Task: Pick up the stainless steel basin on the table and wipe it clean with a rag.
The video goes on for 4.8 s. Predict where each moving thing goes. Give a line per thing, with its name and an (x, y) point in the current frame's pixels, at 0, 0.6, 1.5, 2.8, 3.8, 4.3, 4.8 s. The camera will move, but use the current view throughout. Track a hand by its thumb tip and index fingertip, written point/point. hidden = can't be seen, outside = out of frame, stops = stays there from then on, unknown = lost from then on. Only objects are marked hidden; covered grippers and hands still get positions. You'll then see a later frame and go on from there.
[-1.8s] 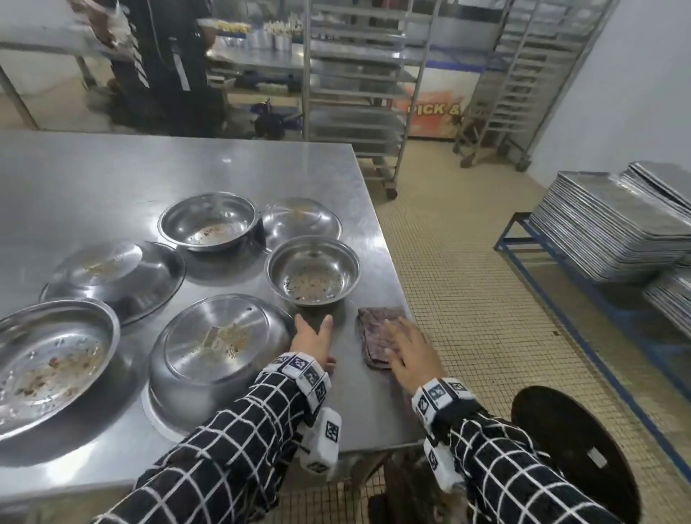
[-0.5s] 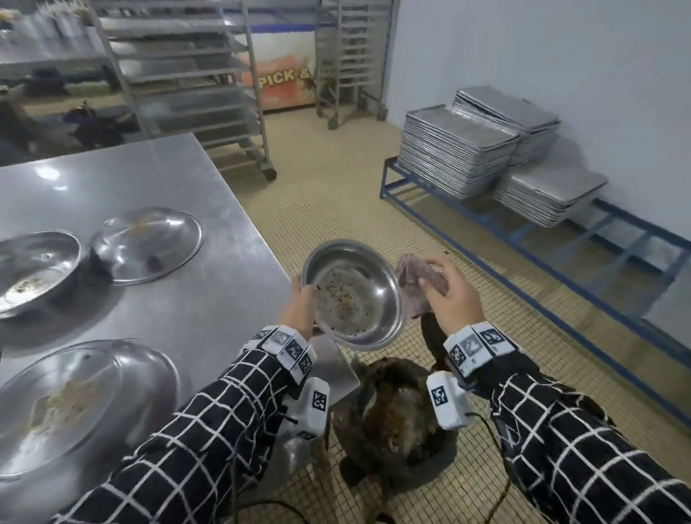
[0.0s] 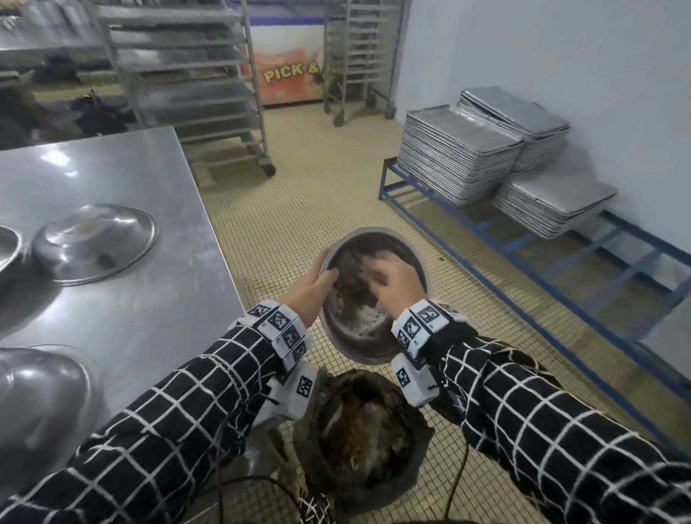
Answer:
small stainless steel basin: (371, 295) (365, 253) (362, 223) (362, 220) (350, 198) (346, 204) (345, 219)
grey-brown rag: (354, 270) (378, 233) (377, 247) (336, 241) (336, 238) (371, 228) (403, 208)
left hand: (340, 263)/(350, 249) (335, 234)/(341, 211) (344, 209)/(351, 190) (337, 192)/(341, 183) (324, 176)/(328, 160) (313, 181)/(316, 167) (311, 192)/(299, 182)
right hand: (366, 276)/(362, 258) (388, 242)/(383, 222) (383, 244)/(379, 237) (342, 250)/(325, 236) (345, 245)/(337, 234) (360, 238)/(364, 214) (389, 215)/(391, 218)

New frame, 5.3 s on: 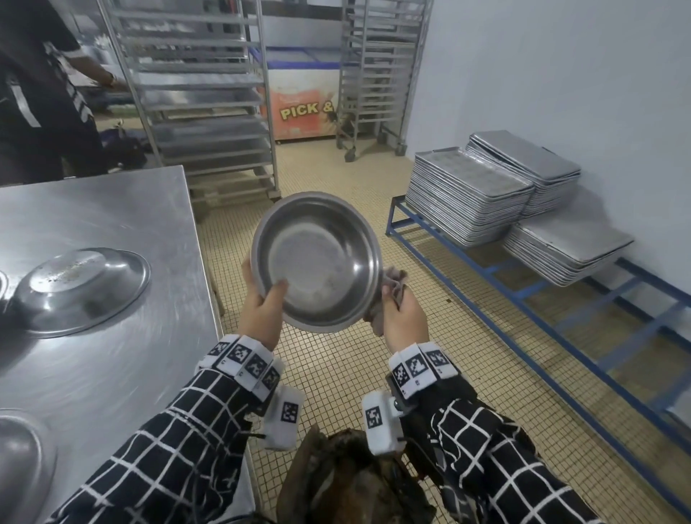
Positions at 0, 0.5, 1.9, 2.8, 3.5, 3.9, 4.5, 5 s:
small stainless steel basin: (316, 263) (325, 287) (333, 264) (309, 284) (316, 299) (317, 309) (289, 287) (305, 304)
grey-brown rag: (389, 292) (302, 329) (396, 279) (305, 328) (354, 285) (381, 281) (353, 292) (337, 319)
left hand: (286, 278)/(261, 253) (279, 264)/(284, 249) (311, 294)/(271, 247) (260, 262)/(268, 243) (271, 269)/(286, 258) (279, 285)/(270, 268) (247, 279)/(251, 271) (264, 281)/(269, 268)
right hand: (386, 285)/(380, 294) (294, 369)/(298, 317) (381, 276)/(382, 281) (310, 344)/(302, 315) (350, 302)/(359, 264) (369, 286)/(370, 291) (342, 295)/(340, 298) (330, 329)/(329, 298)

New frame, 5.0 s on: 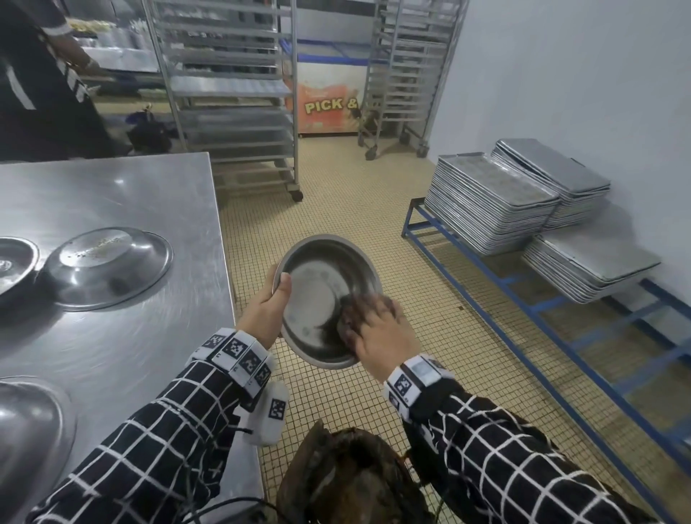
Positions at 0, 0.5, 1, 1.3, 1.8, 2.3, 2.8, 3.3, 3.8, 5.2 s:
small stainless steel basin: (328, 300) (341, 298) (346, 294) (343, 292) (346, 298) (344, 257) (337, 304) (360, 277) (323, 282) (352, 339)
grey-brown rag: (357, 318) (393, 265) (409, 277) (412, 284) (408, 270) (404, 283) (405, 271) (419, 303) (393, 322) (398, 288)
left hand: (290, 274)/(296, 261) (294, 260)/(314, 277) (304, 272)/(312, 276) (289, 267)/(318, 277) (300, 264)/(313, 274) (344, 294)/(344, 302) (299, 262)/(313, 291) (331, 287)/(329, 298) (289, 269)/(288, 266) (323, 291)/(327, 307)
right hand: (350, 328)/(350, 296) (385, 263)/(390, 268) (399, 280)/(399, 277) (402, 285)/(404, 287) (402, 274)/(399, 271) (393, 282)/(406, 275) (398, 274)/(393, 272) (408, 304)/(416, 291) (386, 318)/(384, 325) (393, 288)/(390, 287)

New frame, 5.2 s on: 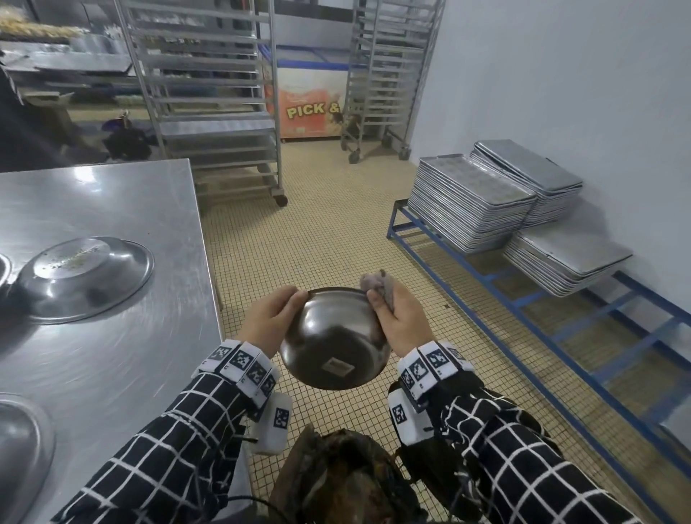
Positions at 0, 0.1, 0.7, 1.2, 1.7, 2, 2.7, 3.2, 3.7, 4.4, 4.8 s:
small stainless steel basin: (335, 338) (337, 332) (336, 298) (321, 293) (321, 318) (316, 321) (340, 343) (329, 345) (334, 332) (339, 334) (344, 363)
grey-brown rag: (378, 286) (393, 270) (350, 292) (331, 304) (367, 275) (339, 268) (391, 299) (357, 296) (379, 300) (400, 305) (363, 308)
left hand: (305, 293)/(310, 308) (304, 289)/(309, 306) (294, 272)/(305, 288) (277, 267)/(290, 283) (287, 270)/(296, 293) (300, 273)/(308, 294) (305, 309)/(314, 303) (308, 297)/(315, 312) (302, 282)/(307, 304) (302, 294)/(307, 306) (327, 316)/(330, 321)
right hand: (373, 287)/(371, 286) (387, 274)/(389, 276) (338, 309)/(355, 269) (321, 334)/(335, 288) (363, 283)/(365, 270) (326, 296)/(335, 263) (383, 294)/(376, 298) (342, 309)/(357, 286) (380, 308)/(373, 297) (401, 303)/(393, 297) (361, 306)/(358, 312)

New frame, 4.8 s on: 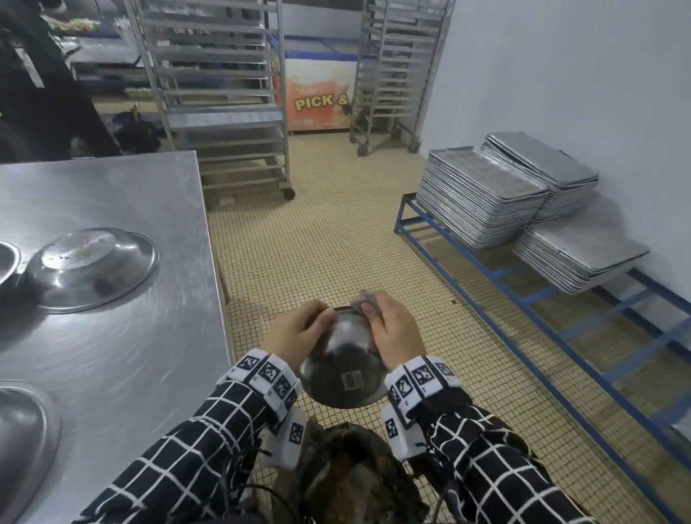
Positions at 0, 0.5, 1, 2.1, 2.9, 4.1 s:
small stainless steel basin: (345, 358) (335, 326) (335, 313) (347, 350) (333, 320) (142, 370)
grey-brown rag: (365, 303) (346, 295) (388, 286) (358, 289) (362, 280) (207, 407)
left hand: (329, 311)/(331, 315) (310, 285)/(319, 304) (298, 282)/(305, 298) (324, 302)/(330, 314) (307, 288)/(314, 305) (39, 435)/(30, 406)
right hand: (363, 300)/(360, 307) (331, 317)/(340, 283) (372, 298)/(383, 272) (365, 290)/(359, 286) (355, 298)/(363, 268) (193, 380)/(192, 369)

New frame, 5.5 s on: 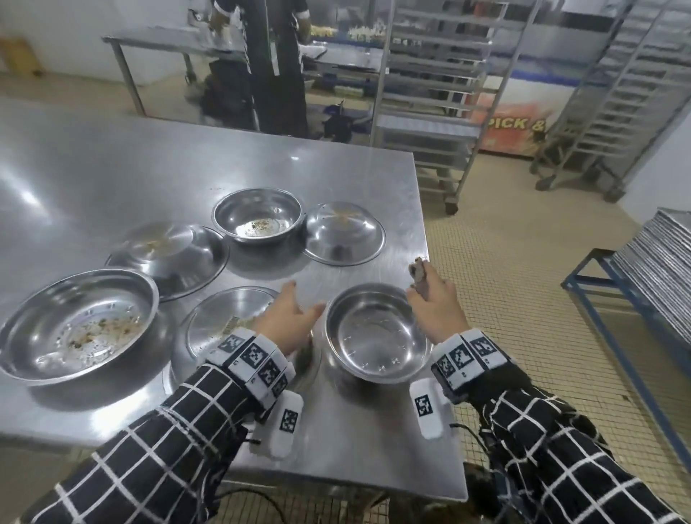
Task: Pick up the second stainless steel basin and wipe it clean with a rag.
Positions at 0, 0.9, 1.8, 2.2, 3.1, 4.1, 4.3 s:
grey-brown rag: (419, 276) (297, 221) (401, 169) (627, 311) outside outside outside
second stainless steel basin: (258, 216) (280, 235) (365, 168) (489, 242) (571, 392) (595, 349) (612, 339)
left hand: (323, 302)/(293, 280) (222, 223)/(213, 225) (292, 159)/(276, 141) (457, 257)/(447, 256) (614, 357)/(585, 356) (668, 331)/(670, 306) (681, 324)/outside
right hand: (410, 286)/(416, 260) (282, 221)/(295, 219) (378, 176)/(381, 176) (579, 311)/(585, 307) outside outside outside

